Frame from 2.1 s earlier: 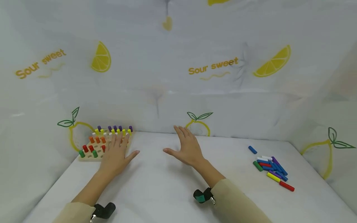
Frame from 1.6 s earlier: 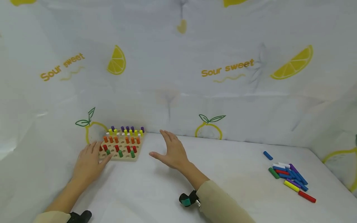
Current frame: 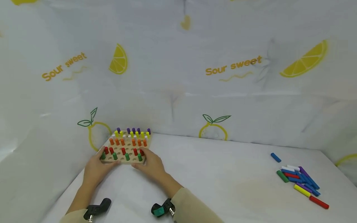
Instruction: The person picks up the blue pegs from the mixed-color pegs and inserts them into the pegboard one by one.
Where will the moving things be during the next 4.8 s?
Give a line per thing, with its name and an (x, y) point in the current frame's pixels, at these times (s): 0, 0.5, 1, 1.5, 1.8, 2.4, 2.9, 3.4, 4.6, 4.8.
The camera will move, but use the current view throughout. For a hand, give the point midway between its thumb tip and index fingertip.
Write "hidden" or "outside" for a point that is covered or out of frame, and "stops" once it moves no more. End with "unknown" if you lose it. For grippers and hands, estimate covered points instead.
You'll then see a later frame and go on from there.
wooden pegboard with colored pegs: (127, 149) (140, 151) (158, 154) (181, 158) (197, 159) (215, 158) stops
left hand: (115, 156) (126, 157) (146, 160) (168, 164) (183, 166) (204, 165) (201, 164) (199, 166) unknown
right hand: (140, 157) (151, 160) (171, 164) (197, 169) (214, 170) (236, 170) (237, 170) (245, 160) (282, 142) (280, 147)

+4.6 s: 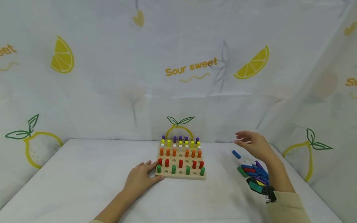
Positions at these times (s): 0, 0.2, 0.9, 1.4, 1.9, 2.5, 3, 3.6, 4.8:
blue peg: (237, 154) (237, 154) (235, 153) (235, 152) (231, 145) (224, 142) (216, 144) (205, 151) (202, 159)
right hand: (240, 139) (239, 144) (239, 153) (238, 154) (233, 147) (227, 139) (220, 142) (209, 150) (206, 160)

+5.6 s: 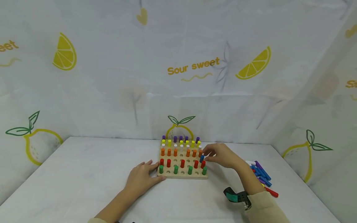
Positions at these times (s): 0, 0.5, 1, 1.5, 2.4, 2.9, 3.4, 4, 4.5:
blue peg: (266, 182) (266, 182) (266, 182) (266, 182) (266, 182) (266, 182) (273, 191) (272, 181) (247, 163)
right hand: (208, 158) (238, 144) (278, 167) (274, 175) (275, 177) (276, 176) (276, 182) (276, 182) (251, 161)

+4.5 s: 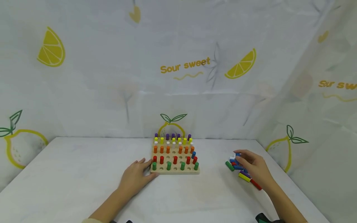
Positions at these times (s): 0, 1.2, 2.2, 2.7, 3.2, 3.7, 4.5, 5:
blue peg: (238, 155) (193, 148) (189, 153) stops
right hand: (240, 155) (198, 146) (193, 151) (192, 152) (192, 153) (192, 153) (214, 144) (237, 142)

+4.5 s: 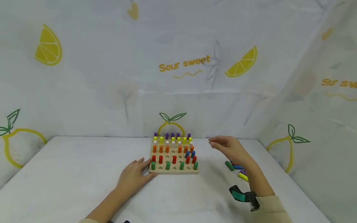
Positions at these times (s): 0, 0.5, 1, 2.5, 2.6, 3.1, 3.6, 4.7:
blue peg: (239, 167) (239, 167) (239, 167) (230, 160) (228, 160) (219, 155) (210, 152) (183, 142)
right hand: (214, 144) (237, 142) (241, 158) (234, 163) (232, 160) (220, 155) (212, 152) (185, 141)

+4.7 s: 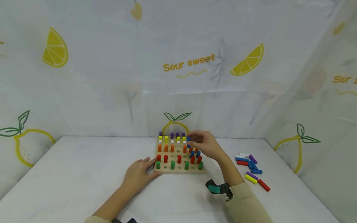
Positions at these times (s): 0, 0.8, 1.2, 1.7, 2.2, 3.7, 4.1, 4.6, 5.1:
blue peg: (189, 142) (186, 148) (186, 150) (186, 153) stops
right hand: (190, 141) (189, 146) (189, 148) (189, 151) (188, 152) (189, 155) (194, 152) (215, 152) (236, 155)

